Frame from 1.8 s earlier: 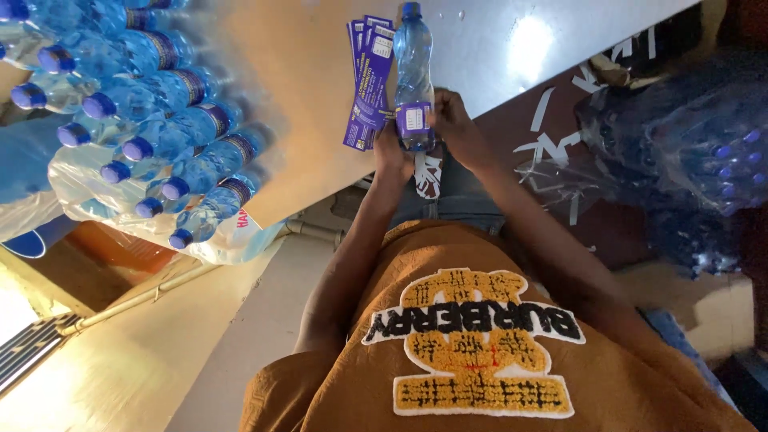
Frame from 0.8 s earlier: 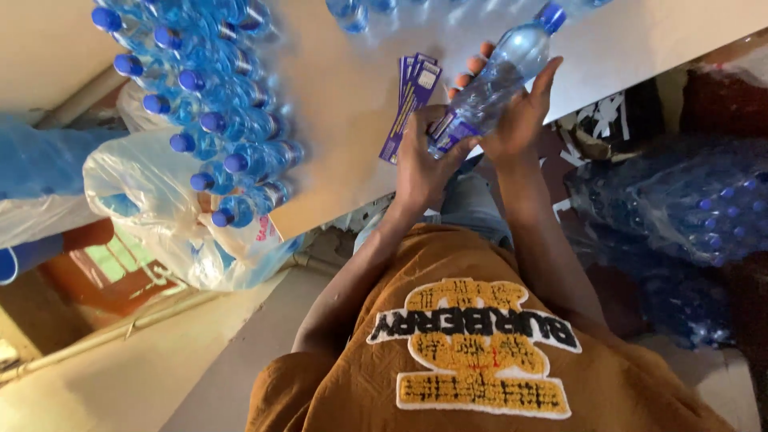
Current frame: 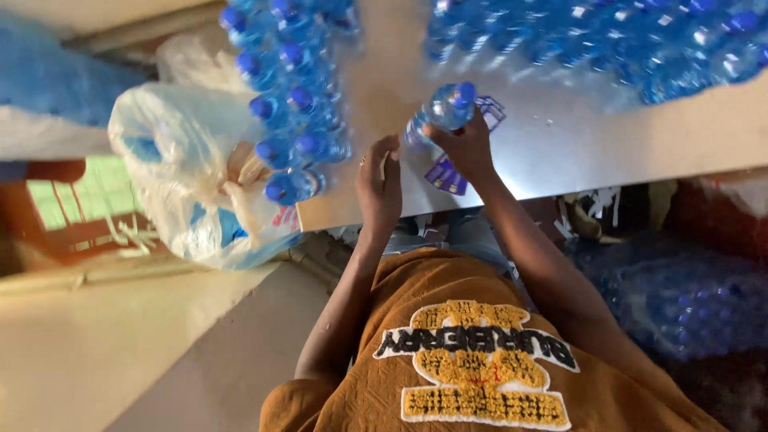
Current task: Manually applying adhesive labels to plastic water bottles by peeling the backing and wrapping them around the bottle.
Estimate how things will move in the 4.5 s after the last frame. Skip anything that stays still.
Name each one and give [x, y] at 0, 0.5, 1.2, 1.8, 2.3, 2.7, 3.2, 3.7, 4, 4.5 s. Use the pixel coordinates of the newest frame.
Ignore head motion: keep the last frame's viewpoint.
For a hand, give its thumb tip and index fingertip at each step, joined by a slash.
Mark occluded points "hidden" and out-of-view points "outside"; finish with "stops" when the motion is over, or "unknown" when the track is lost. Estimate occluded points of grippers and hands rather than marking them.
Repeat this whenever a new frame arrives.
blue-capped plastic water bottle: [439, 115] [347, 36] stops
purple adhesive label: [476, 139] [476, 139] [465, 145] [480, 175] [494, 162] [723, 175] [521, 190] [467, 85] [523, 131] [522, 161]
left hand: [391, 153]/[396, 137] [348, 201]/[352, 199] [419, 174]/[423, 171] [506, 139]/[510, 128] [504, 137]/[500, 134] [490, 215]/[487, 206] [549, 202]/[552, 196] [467, 138]/[464, 130] [526, 195]/[527, 160] [467, 37]/[449, 10]
right hand: [428, 121]/[442, 111] [329, 38]/[345, 27] [493, 114]/[503, 107] [531, 145]/[530, 127] [519, 148]/[515, 153] outside [576, 203]/[562, 195] [554, 224]/[562, 227] [543, 181]/[549, 174] [571, 164]/[572, 161]

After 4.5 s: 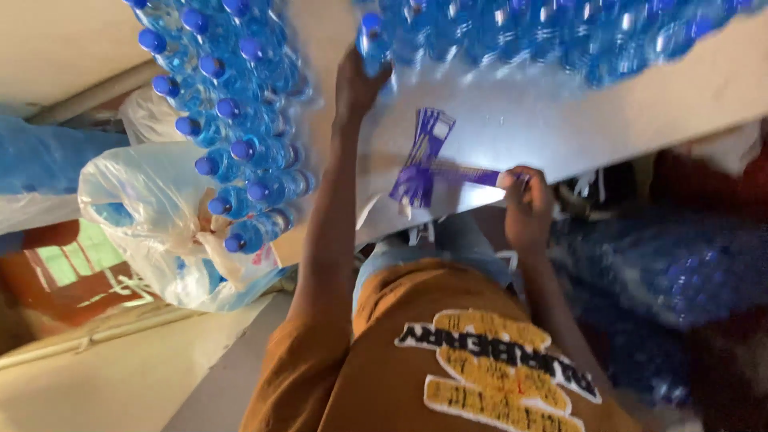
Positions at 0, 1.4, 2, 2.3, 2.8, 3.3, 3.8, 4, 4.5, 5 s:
blue-capped plastic water bottle: [374, 50] [364, 124] [359, 137] [352, 143] [351, 150] [373, 135] [376, 149] [371, 151] [334, 139] [287, 107]
purple adhesive label: [462, 175] [362, 152] [358, 160] [356, 165] [343, 184] [337, 198] [320, 229] [321, 230] [298, 196] hidden
left hand: [392, 60]/[371, 37] [363, 156]/[359, 159] [355, 162]/[354, 164] [374, 185]/[364, 176] [340, 182]/[339, 176] [355, 188]/[341, 170] [356, 209]/[337, 197] [328, 198]/[328, 188] [335, 203]/[321, 193] [357, 270]/[346, 268]
right hand: [505, 173]/[509, 168] [387, 127]/[393, 133] [375, 142]/[376, 143] [366, 143]/[361, 143] [343, 149]/[350, 138] [400, 108]/[349, 125] [413, 109]/[355, 123] [402, 111]/[346, 128] [316, 152]/[335, 135] [271, 131]/[285, 106]

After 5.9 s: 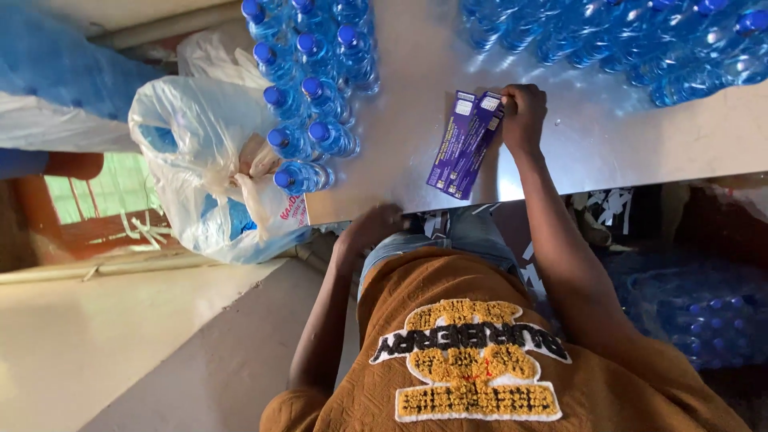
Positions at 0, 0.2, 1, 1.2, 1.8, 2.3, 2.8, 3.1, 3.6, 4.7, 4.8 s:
blue-capped plastic water bottle: hidden hidden hidden hidden hidden hidden hidden outside [453, 29] [425, 54] [423, 55]
purple adhesive label: [475, 144] [487, 137] [492, 160] [556, 118] [482, 154] [446, 109] [517, 103] [575, 115] [519, 108] [423, 104] [422, 104]
left hand: [407, 222]/[403, 212] [449, 137]/[455, 127] [496, 122]/[489, 115] [433, 134]/[428, 135] [473, 178]/[467, 155] [383, 107]/[386, 109] [509, 170]/[510, 151] [523, 103]/[497, 63] [461, 45]/[446, 38] [423, 104]/[412, 114] [420, 104]/[410, 115]
right hand: [503, 96]/[502, 93] [526, 104]/[522, 105] [505, 125]/[501, 131] [592, 115]/[593, 120] [513, 159]/[505, 159] [558, 164]/[543, 163] [533, 179]/[531, 176] [584, 173]/[590, 173] [550, 107]/[552, 110] [456, 64]/[458, 74] [453, 61]/[455, 73]

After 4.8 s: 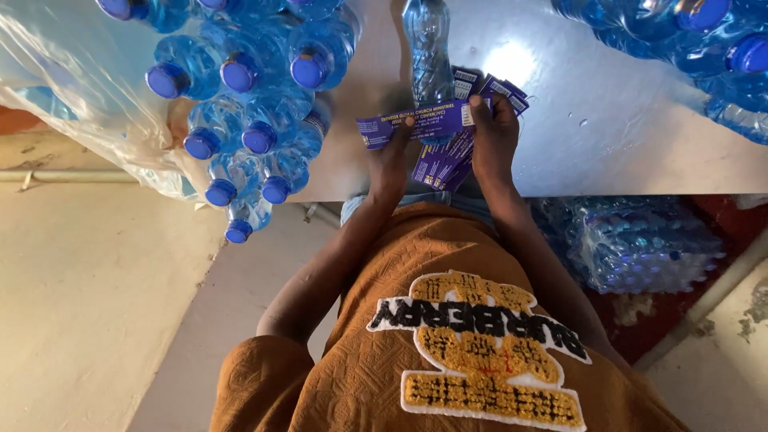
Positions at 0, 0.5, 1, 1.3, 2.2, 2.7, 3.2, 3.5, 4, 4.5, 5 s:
blue-capped plastic water bottle: [430, 60] [428, 63] [428, 71] [412, 76] [428, 101] [506, 234] [495, 225] [423, 157] [344, 99] stops
purple adhesive label: [418, 122] [415, 120] [413, 122] [407, 122] [383, 150] [440, 253] [432, 252] [382, 185] hidden hidden hidden
purple adhesive label: hidden hidden hidden hidden hidden hidden hidden hidden [464, 175] [420, 181] [481, 222]
left hand: [415, 121]/[400, 112] [412, 118]/[393, 107] [406, 119]/[403, 116] [395, 115]/[394, 115] [395, 152]/[390, 134] [441, 237]/[438, 200] [416, 254]/[417, 218] [363, 159]/[375, 150] [358, 138]/[353, 117] [397, 137]/[408, 121] [490, 199]/[489, 176]
right hand: [470, 92]/[469, 101] [470, 90]/[468, 98] [465, 97]/[466, 97] [441, 102]/[440, 93] [452, 85]/[407, 84] [574, 219]/[510, 221] [594, 206]/[490, 188] [407, 178]/[419, 140] [369, 130]/[376, 89] [439, 133]/[438, 132] [507, 200]/[500, 196]

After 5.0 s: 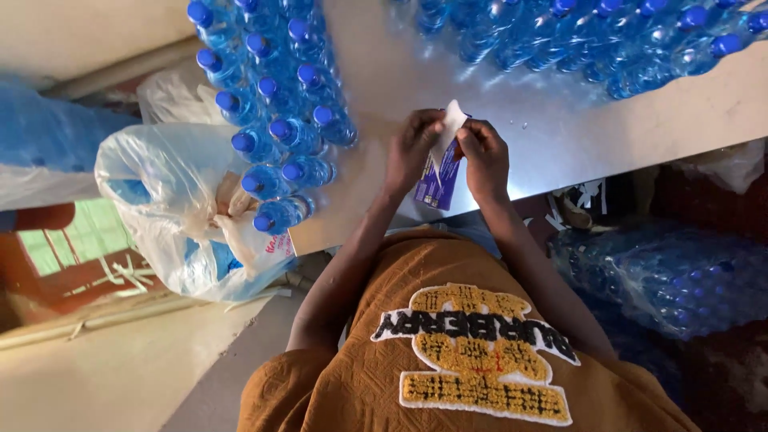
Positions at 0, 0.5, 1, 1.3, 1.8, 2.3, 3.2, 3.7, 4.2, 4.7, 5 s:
blue-capped plastic water bottle: hidden hidden hidden hidden hidden hidden [525, 38] [533, 137] [543, 129] [532, 136] [528, 140]
purple adhesive label: [444, 142] [529, 175] [680, 242] [730, 262] [720, 316] [748, 217] [602, 182] [551, 163] [534, 159] [526, 162] [522, 165]
left hand: [445, 126]/[440, 117] [536, 169]/[532, 158] [541, 199]/[528, 195] [536, 230]/[529, 221] [748, 307]/[735, 293] [682, 176]/[679, 172] [539, 53]/[514, 22] [539, 162]/[518, 147] [521, 146]/[507, 141] [514, 150]/[484, 140] [511, 153]/[478, 143]
right hand: [461, 132]/[457, 135] [540, 164]/[531, 177] [709, 254]/[729, 255] [756, 301]/[761, 302] [719, 307]/[703, 296] [640, 266]/[629, 272] [642, 214]/[642, 210] [590, 166]/[586, 169] [555, 168]/[557, 168] [554, 170]/[554, 173] [551, 173]/[552, 175]

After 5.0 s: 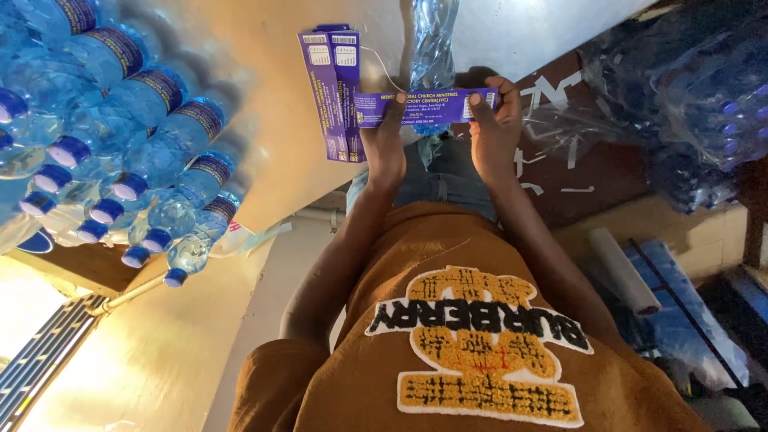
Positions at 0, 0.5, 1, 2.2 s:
blue-capped plastic water bottle: [432, 53] [429, 58] [399, 53] [524, 203]
purple adhesive label: [426, 107] [426, 101] [403, 105] [451, 248]
left hand: [402, 100]/[367, 76] [402, 88]/[396, 84] [391, 95]/[399, 90] [428, 230]/[416, 203]
right hand: [476, 96]/[489, 84] [460, 88]/[475, 78] [431, 84]/[417, 69] [641, 147]/[499, 204]

